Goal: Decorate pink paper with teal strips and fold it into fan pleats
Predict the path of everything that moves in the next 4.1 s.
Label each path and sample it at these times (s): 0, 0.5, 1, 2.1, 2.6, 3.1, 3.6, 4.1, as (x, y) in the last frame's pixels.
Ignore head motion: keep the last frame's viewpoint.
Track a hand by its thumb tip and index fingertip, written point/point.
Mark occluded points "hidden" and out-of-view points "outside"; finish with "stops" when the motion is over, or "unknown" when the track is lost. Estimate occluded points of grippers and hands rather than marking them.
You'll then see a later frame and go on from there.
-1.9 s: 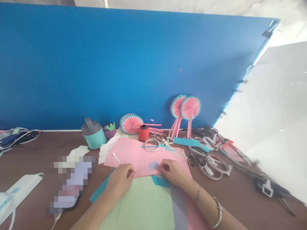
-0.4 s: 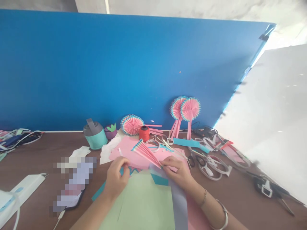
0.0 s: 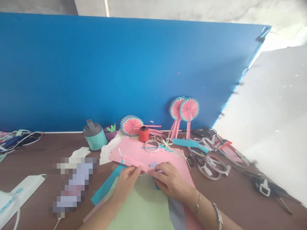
pleated pink paper with teal edges: (141, 167) (142, 167) (146, 176) stops
left hand: (142, 167)/(145, 174) (134, 168)/(140, 163) (140, 176)/(142, 181) (128, 181)/(135, 185) (130, 181)/(136, 188) (131, 177)/(136, 182) (131, 176)/(142, 175) (128, 178)/(138, 184)
right hand: (158, 179)/(149, 173) (162, 176)/(160, 164) (159, 176)/(157, 179) (160, 175)/(158, 180) (161, 175)/(160, 181) (163, 174)/(161, 179) (162, 174)/(156, 173) (166, 179)/(153, 180)

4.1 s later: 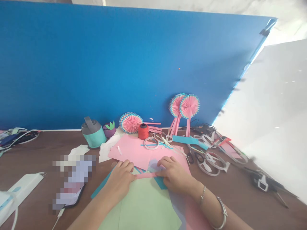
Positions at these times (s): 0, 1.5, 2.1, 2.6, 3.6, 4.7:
pleated pink paper with teal edges: (145, 175) (143, 158) (143, 160) (142, 163) (140, 160) (143, 153)
left hand: (128, 175)/(137, 181) (139, 156)/(144, 151) (141, 154)/(143, 153) (132, 153)/(137, 152) (127, 150)/(136, 147) (148, 160)/(148, 158)
right hand: (166, 176)/(153, 176) (148, 166)/(152, 173) (147, 171)/(148, 175) (146, 172)/(146, 180) (152, 168)/(152, 172) (152, 167)/(148, 168)

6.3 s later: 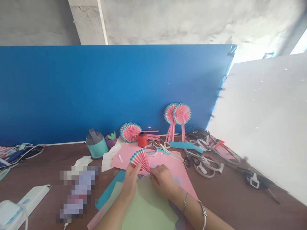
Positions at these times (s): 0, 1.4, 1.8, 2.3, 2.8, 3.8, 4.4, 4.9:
pleated pink paper with teal edges: (142, 162) (141, 169) (141, 169) (141, 170) (141, 169) (148, 175) stops
left hand: (142, 162)/(142, 161) (135, 161)/(134, 161) (135, 161)/(134, 162) (134, 162)/(135, 161) (133, 162)/(134, 163) (145, 167)/(144, 171) (145, 168)/(146, 172) (147, 167)/(149, 165)
right hand: (153, 174)/(151, 177) (155, 176)/(153, 178) (155, 176)/(153, 179) (156, 176)/(153, 179) (155, 176)/(152, 178) (152, 169)/(151, 169) (151, 169)/(149, 164) (154, 167)/(149, 167)

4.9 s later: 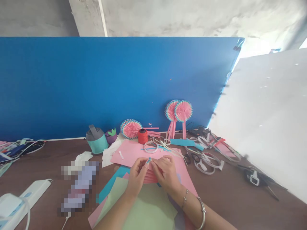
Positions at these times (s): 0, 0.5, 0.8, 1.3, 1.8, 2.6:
pleated pink paper with teal edges: (150, 172) (149, 168) (148, 166) (149, 160) (141, 156) (138, 156)
left hand: (147, 164)/(149, 161) (148, 163)/(148, 161) (145, 160)/(145, 159) (152, 167)/(153, 159) (141, 158)/(142, 161) (141, 158)/(142, 157)
right hand: (154, 163)/(149, 163) (153, 164)/(149, 158) (148, 174)/(146, 159) (155, 163)/(154, 169) (153, 163)/(153, 166) (154, 163)/(152, 158)

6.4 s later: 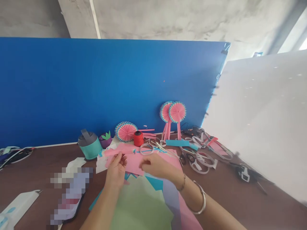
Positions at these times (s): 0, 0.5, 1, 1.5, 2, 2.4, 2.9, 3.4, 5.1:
pleated pink paper with teal edges: (118, 153) (114, 153) (111, 154) (117, 152) (120, 155) hidden hidden hidden (119, 158)
small pink paper sheet: (133, 160) (133, 160) (141, 151) (146, 164) (148, 175) (140, 166) (127, 169) (131, 176) hidden
right hand: (143, 166)/(140, 172) (139, 191)/(135, 179) (161, 154)/(160, 149) (165, 155)/(163, 150) (164, 162)/(163, 163) (159, 162)/(159, 161) (172, 156)/(169, 158) (168, 163)/(166, 160) (164, 164)/(162, 161)

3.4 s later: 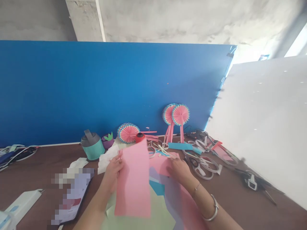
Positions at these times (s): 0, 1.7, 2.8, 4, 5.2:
small pink paper sheet: (133, 179) hidden (142, 191) stops
large pink paper sheet: (160, 164) (162, 163) (163, 161) (191, 176) (153, 175)
right hand: (171, 166)/(169, 163) (167, 167)/(164, 165) (165, 169)/(163, 160) (195, 146)/(195, 144) (167, 161)/(164, 160)

